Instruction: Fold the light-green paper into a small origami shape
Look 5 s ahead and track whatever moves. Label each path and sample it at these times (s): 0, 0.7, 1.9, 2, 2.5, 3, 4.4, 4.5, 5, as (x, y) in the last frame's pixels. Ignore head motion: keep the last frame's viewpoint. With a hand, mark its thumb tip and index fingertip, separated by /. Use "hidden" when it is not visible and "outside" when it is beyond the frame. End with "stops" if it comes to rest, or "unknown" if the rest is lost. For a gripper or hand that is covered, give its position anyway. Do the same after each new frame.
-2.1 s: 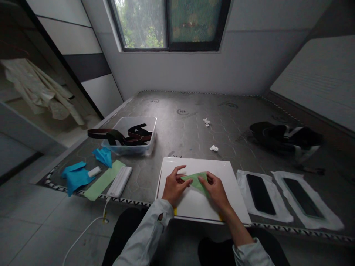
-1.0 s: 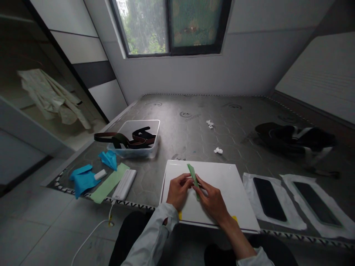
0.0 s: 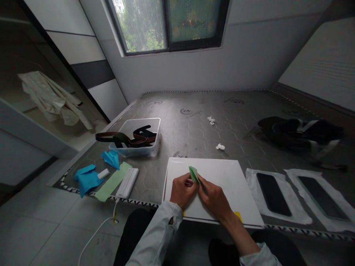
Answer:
light-green origami paper: (194, 175) (195, 183) (200, 187) (199, 186) (198, 183) (199, 182) (196, 187) (195, 185) (195, 182)
left hand: (197, 180)/(198, 180) (193, 183)/(198, 172) (191, 186)/(200, 175) (189, 187)/(199, 174) (189, 186)/(200, 180) (191, 186)/(201, 178) (197, 184)/(204, 190) (196, 181)/(202, 188) (194, 183)/(199, 184)
right hand: (200, 185)/(194, 173) (201, 187)/(196, 175) (208, 188)/(201, 178) (209, 189)/(200, 177) (206, 186)/(198, 176) (201, 181)/(202, 170) (203, 178)/(204, 175) (202, 179)/(204, 177) (199, 188)/(196, 173)

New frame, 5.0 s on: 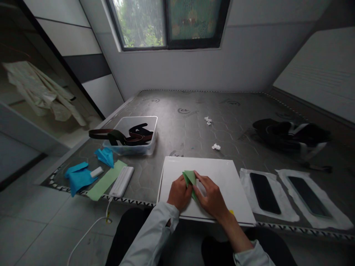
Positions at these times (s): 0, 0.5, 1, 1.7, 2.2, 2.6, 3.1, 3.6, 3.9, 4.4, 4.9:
light-green origami paper: (190, 181) (193, 182) (196, 182) (195, 182) (195, 183) (193, 182) (194, 180) (194, 181) (195, 180) (197, 183) (198, 186)
left hand: (190, 182)/(194, 184) (192, 185)/(196, 184) (190, 184)/(196, 181) (188, 184)/(195, 171) (185, 185)/(193, 176) (186, 183)/(195, 177) (193, 176)/(191, 169) (194, 178)/(190, 169) (194, 178)/(190, 169) (192, 176)/(193, 170) (195, 179)/(194, 172)
right hand: (195, 187)/(192, 172) (200, 185)/(193, 173) (203, 186)/(195, 173) (204, 188)/(196, 170) (205, 185)/(198, 177) (202, 179)/(196, 174) (200, 185)/(194, 175) (198, 192)/(194, 180) (197, 191)/(194, 180) (202, 176)/(198, 179) (200, 176)/(197, 178)

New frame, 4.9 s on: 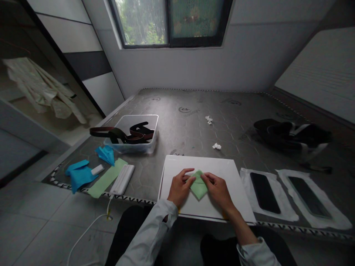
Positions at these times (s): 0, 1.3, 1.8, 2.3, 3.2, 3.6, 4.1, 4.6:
light-green origami paper: (199, 185) (196, 179) (198, 176) (200, 180) (195, 177) (195, 175) (197, 180) (197, 180)
left hand: (196, 177)/(195, 170) (191, 173)/(196, 183) (194, 175)/(199, 179) (194, 176)/(197, 181) (195, 178)/(196, 174) (194, 177)/(195, 173) (193, 180)/(197, 174) (190, 181)/(196, 176)
right hand: (201, 175)/(198, 177) (200, 186)/(197, 184) (203, 175)/(200, 172) (203, 174)/(201, 178) (196, 182)/(195, 169) (196, 183)/(195, 168) (201, 181)/(196, 169) (203, 181)/(198, 178)

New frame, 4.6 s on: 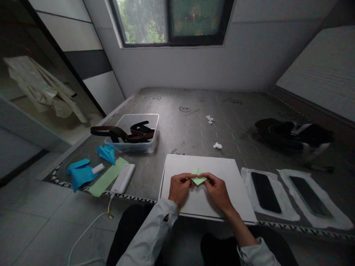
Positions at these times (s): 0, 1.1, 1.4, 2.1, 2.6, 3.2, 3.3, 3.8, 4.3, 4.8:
left hand: (191, 180)/(197, 175) (198, 180)/(199, 189) (200, 180)/(199, 179) (191, 177)/(196, 174) (184, 173)/(186, 169) (191, 176)/(193, 174) (192, 176)/(194, 174) (192, 176)/(194, 173) (196, 179)/(197, 175) (196, 181)/(198, 172)
right hand: (204, 180)/(199, 177) (203, 176)/(200, 179) (201, 178)/(199, 179) (203, 179)/(199, 177) (211, 175)/(211, 178) (205, 178)/(202, 173) (204, 179)/(201, 174) (201, 181)/(200, 176) (201, 178)/(198, 178) (200, 188)/(196, 176)

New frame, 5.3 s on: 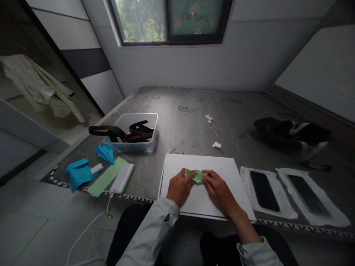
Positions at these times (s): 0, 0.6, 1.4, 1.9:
left hand: (193, 181)/(198, 172) (195, 180)/(197, 173) (194, 175)/(188, 164) (196, 179)/(194, 183)
right hand: (204, 179)/(197, 174) (202, 183)/(199, 176) (202, 177)/(206, 177) (198, 179)/(199, 179)

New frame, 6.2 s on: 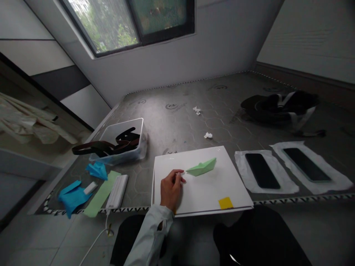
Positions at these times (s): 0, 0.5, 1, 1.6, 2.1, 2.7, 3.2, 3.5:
light-green origami paper: (202, 168) (202, 168) (202, 168) (205, 183) (200, 185) (197, 183) (187, 174) (188, 173)
left hand: (179, 173)/(183, 172) (180, 173)/(183, 172) (180, 173)/(184, 172) (180, 173)/(185, 171) (183, 175)/(186, 170) (193, 181)/(190, 181) (188, 177)/(184, 170) (182, 173)/(183, 170)

